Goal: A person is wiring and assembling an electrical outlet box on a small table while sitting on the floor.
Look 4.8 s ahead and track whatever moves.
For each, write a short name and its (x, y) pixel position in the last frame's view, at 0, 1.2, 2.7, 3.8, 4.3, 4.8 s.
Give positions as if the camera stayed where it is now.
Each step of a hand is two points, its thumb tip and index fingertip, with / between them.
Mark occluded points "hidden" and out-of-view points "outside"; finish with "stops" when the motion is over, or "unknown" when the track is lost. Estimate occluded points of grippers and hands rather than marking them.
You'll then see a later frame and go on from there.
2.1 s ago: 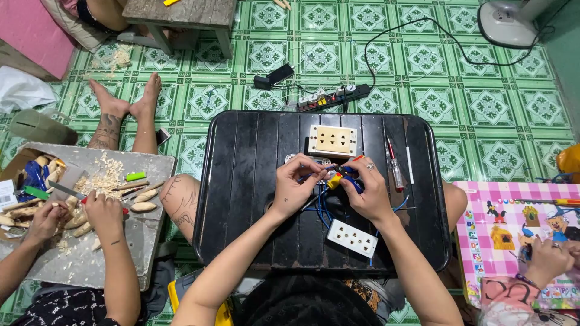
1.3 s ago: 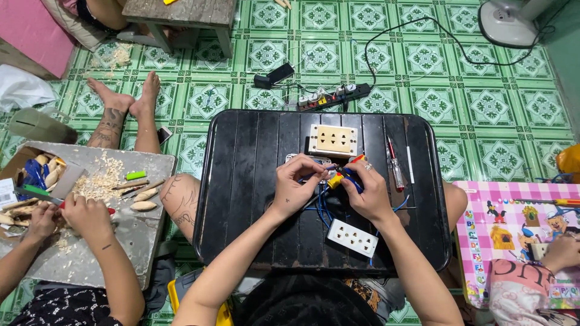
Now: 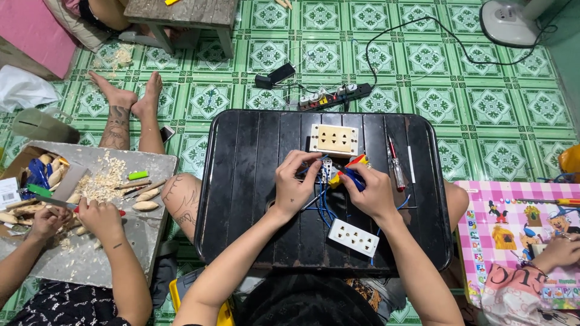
blue-handled pliers: (353, 178) (367, 180) (344, 177) stops
left hand: (319, 159)/(321, 155) (308, 154)/(314, 146) (321, 161)/(325, 161) stops
right hand: (341, 174)/(347, 170) (364, 181)/(360, 159) (333, 175)/(336, 155) (334, 175)/(333, 157) stops

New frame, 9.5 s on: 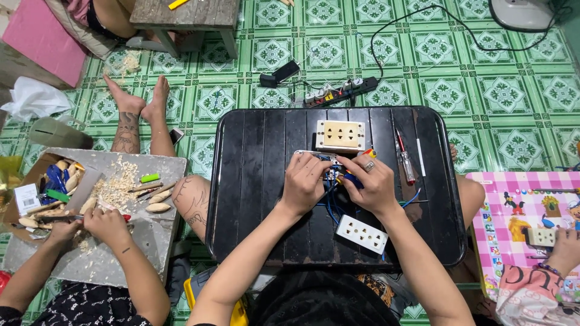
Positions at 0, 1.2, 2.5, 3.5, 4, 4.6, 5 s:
blue-handled pliers: (351, 178) (353, 177) (352, 179) (372, 173) (355, 178) (354, 179) (352, 175)
right hand: (340, 176)/(338, 157) (341, 174)/(340, 155) (340, 174)/(338, 158) (361, 172)/(364, 151) (343, 174)/(344, 158) stops

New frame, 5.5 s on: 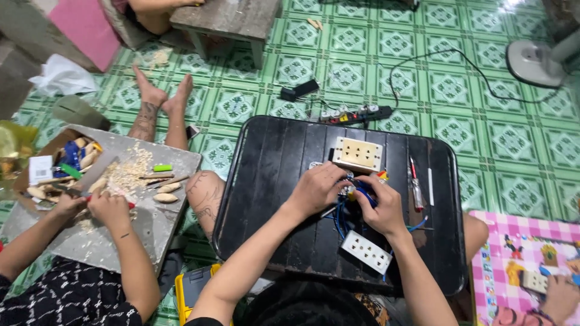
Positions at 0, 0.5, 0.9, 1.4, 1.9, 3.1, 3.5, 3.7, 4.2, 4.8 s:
short blue wire piece: hidden (337, 187) (337, 191) hidden hidden (337, 174) (326, 171) (322, 170) (324, 169) (328, 169)
left hand: (351, 181)/(345, 176) (351, 188)/(325, 196) (343, 185)/(323, 201) (355, 193)/(325, 199) (336, 166)/(347, 164) (354, 183)/(353, 181) (349, 180)/(350, 176) (348, 179)/(349, 169) (350, 177)/(348, 163) (353, 183)/(353, 166)
right hand: (354, 191)/(355, 178) (355, 193)/(348, 185) (356, 196)/(347, 187) (365, 189)/(358, 182) (364, 190)/(356, 181) (362, 197)/(349, 194) (362, 196)/(349, 195) (363, 196)/(348, 198) (367, 194)/(349, 197) (366, 193)/(349, 196)

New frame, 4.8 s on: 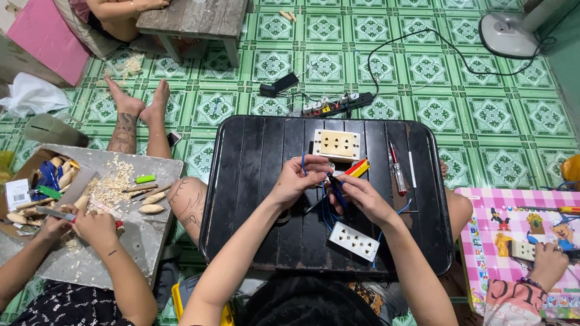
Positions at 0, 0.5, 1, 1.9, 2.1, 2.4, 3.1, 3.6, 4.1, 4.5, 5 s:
blue-handled pliers: (336, 188) (337, 189) (340, 186) (334, 192) (335, 192) (334, 190) (336, 193) (336, 190) (336, 191) (336, 190) (408, 77)
right hand: (344, 184)/(328, 188) (344, 184)/(330, 185) (339, 187)/(329, 176) (341, 191)/(326, 187) (341, 190)/(327, 189) (340, 190)/(327, 191) (338, 189)/(326, 194) (339, 187)/(326, 192) (339, 185)/(327, 193) (337, 185)/(324, 190) (393, 75)/(392, 68)

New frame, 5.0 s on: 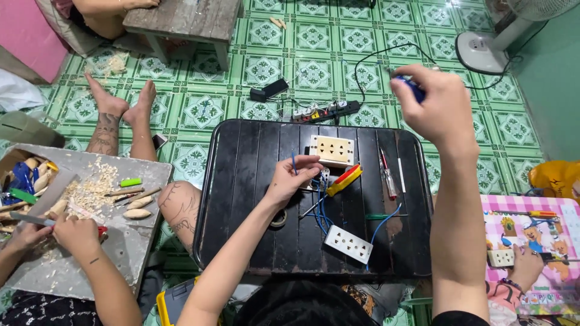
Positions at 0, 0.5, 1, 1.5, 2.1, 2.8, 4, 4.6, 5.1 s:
blue-handled pliers: (409, 86) (357, 120) (347, 162) (343, 173) (418, 80) (342, 173) (342, 178) (345, 179) (345, 182)
short blue wire piece: (295, 165) (293, 158) (287, 159) (292, 163) (284, 160) (285, 160) (287, 165) (297, 165) (301, 164)
left hand: (321, 170)/(320, 156) (319, 169)/(315, 151) (310, 157)/(310, 147) (320, 164)/(317, 153) (303, 155)/(306, 151) (312, 160)/(308, 154) (312, 160)/(310, 154) (323, 168)/(322, 161) (324, 174)/(325, 167)
right hand: (395, 83)/(394, 76) (348, 120)/(347, 114) (334, 163)/(334, 153) (333, 175)/(331, 165) (433, 62)/(413, 61) (333, 173)/(330, 161) (332, 176)/(331, 163) (334, 176)/(330, 164) (333, 182)/(328, 171)

